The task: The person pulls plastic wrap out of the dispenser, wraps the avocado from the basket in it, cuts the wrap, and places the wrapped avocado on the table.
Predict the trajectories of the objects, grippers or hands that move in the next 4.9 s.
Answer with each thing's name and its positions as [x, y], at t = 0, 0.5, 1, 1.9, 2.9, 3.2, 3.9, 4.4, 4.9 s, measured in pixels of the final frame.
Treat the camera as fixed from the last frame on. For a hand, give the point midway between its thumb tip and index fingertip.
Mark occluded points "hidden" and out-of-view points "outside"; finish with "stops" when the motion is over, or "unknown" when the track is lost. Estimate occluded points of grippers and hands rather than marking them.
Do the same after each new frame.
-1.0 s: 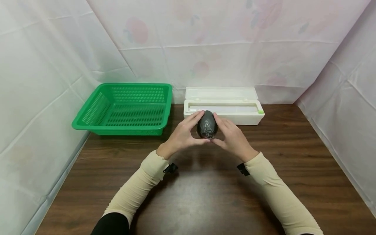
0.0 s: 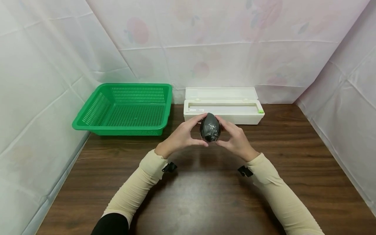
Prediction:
left hand: [203, 130] [201, 121] [202, 124] [199, 120] [201, 117] [202, 116] [199, 117] [199, 118] [204, 123]
right hand: [211, 129] [213, 128] [213, 127] [208, 128] [206, 130] [204, 132] [206, 126] [202, 130] [207, 126]

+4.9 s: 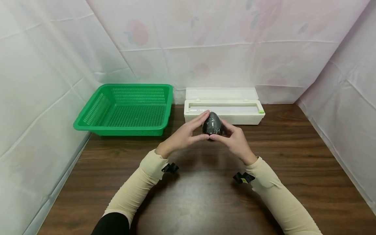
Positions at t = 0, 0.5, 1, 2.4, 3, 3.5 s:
left hand: [204, 123] [202, 126] [203, 127] [203, 129] [206, 131] [199, 124]

